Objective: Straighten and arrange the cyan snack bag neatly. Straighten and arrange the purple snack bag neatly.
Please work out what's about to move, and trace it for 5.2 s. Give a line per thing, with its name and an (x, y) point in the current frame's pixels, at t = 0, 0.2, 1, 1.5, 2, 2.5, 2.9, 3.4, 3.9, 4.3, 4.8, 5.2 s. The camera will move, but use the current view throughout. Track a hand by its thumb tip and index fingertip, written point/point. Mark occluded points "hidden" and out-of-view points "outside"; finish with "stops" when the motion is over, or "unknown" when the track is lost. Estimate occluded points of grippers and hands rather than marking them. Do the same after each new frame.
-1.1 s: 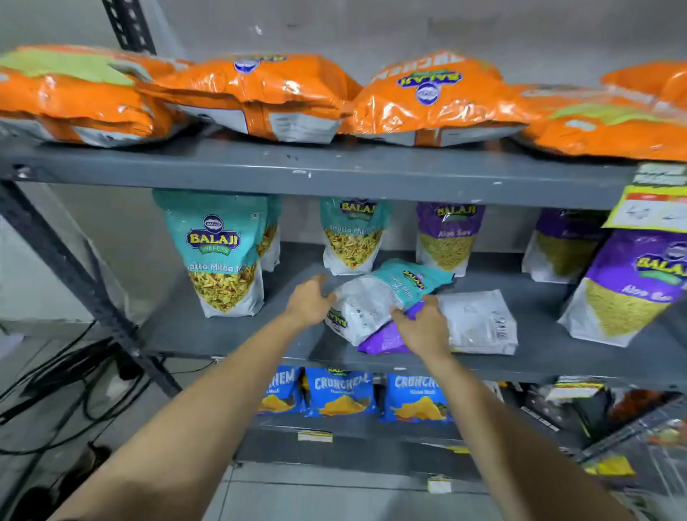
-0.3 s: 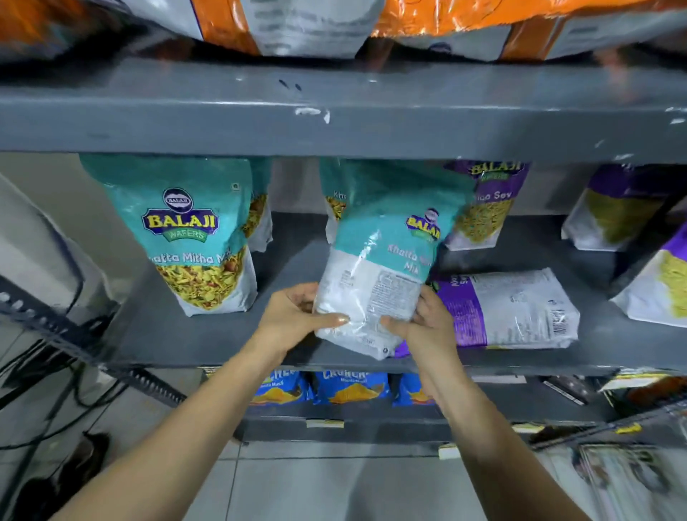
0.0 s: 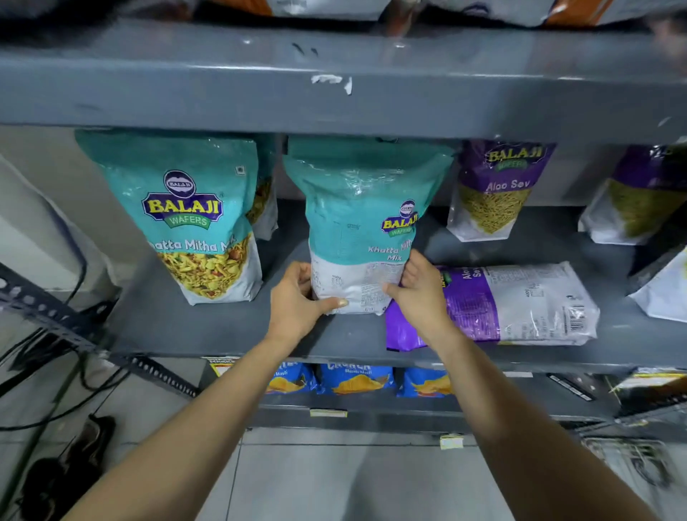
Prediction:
cyan Balaji Khatta Mitha snack bag: (361, 228) (370, 233) (360, 232) (359, 229) (344, 229) stops
purple Balaji Aloo Sev snack bag: (494, 306) (494, 306) (494, 306) (494, 306) (494, 306) (506, 305) (559, 251) (555, 234) (540, 239) (554, 231) (620, 237) (580, 236)
left hand: (346, 304)/(319, 277) (332, 298)/(315, 268) (321, 308)/(336, 279) (350, 261)/(336, 239) (397, 299)/(388, 328) (510, 315)/(501, 323) (551, 283)/(530, 281) (514, 262)/(474, 278) (542, 338)/(503, 274) (497, 310)/(509, 293) (550, 200)/(542, 185) (543, 313)/(509, 277)
right hand: (387, 294)/(386, 253) (407, 288)/(388, 267) (370, 303)/(386, 256) (358, 277)/(371, 254) (469, 251)/(470, 233) (519, 298)/(524, 287) (563, 279)/(558, 264) (585, 248)/(544, 259) (539, 302)/(532, 262) (542, 313)/(537, 262) (667, 182)/outside (555, 323)/(545, 286)

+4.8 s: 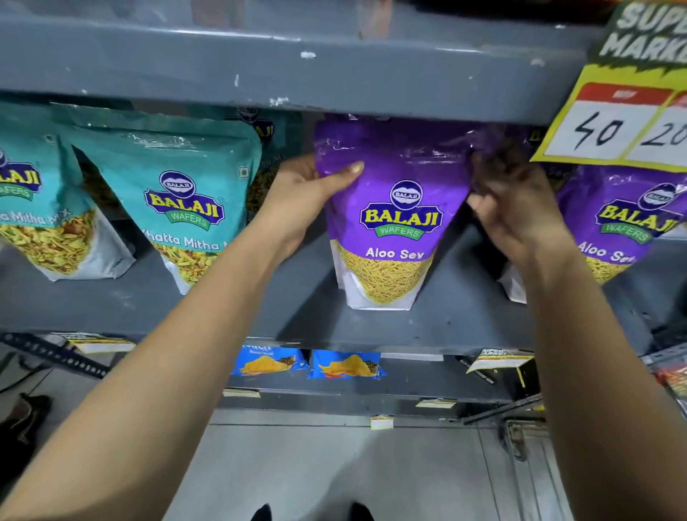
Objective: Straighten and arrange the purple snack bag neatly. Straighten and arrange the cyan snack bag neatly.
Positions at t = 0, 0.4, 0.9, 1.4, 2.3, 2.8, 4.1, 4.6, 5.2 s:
cyan Balaji Khatta Mitha snack bag: (180, 202) (180, 202) (180, 202) (180, 202) (180, 202) (180, 202) (180, 202) (206, 206) (227, 236)
purple Balaji Aloo Sev snack bag: (395, 215) (397, 216) (403, 240) stops
purple Balaji Aloo Sev snack bag: (617, 223) (617, 223) (617, 223) (617, 223) (621, 252) (625, 270) (516, 313) stops
left hand: (359, 178)/(359, 163) (383, 294)/(364, 259) (383, 319)/(363, 282) (374, 317)/(334, 294) (527, 334)/(532, 315) (527, 350)/(522, 331) (281, 309)/(260, 297) (188, 276)/(177, 277) (192, 313)/(190, 295)
right hand: (461, 162)/(478, 155) (406, 305)/(409, 269) (408, 328)/(411, 289) (438, 321)/(447, 281) (571, 328)/(595, 284) (569, 345)/(593, 300) (392, 328)/(440, 315) (231, 292)/(252, 266) (239, 321)/(260, 289)

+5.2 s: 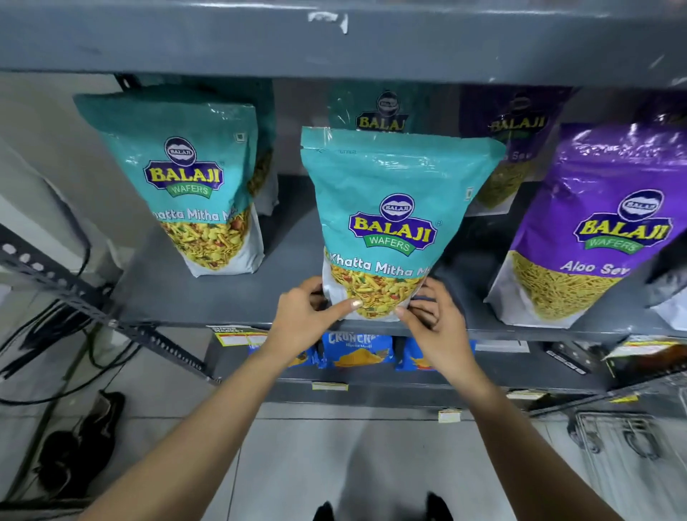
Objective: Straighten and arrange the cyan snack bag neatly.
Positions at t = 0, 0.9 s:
cyan Balaji Khatta Mitha snack bag: (389, 228) (412, 231)
cyan Balaji Khatta Mitha snack bag: (188, 183) (200, 190)
left hand: (358, 303)/(342, 286) (201, 259)/(193, 250)
right hand: (396, 310)/(413, 279) (225, 273)/(255, 252)

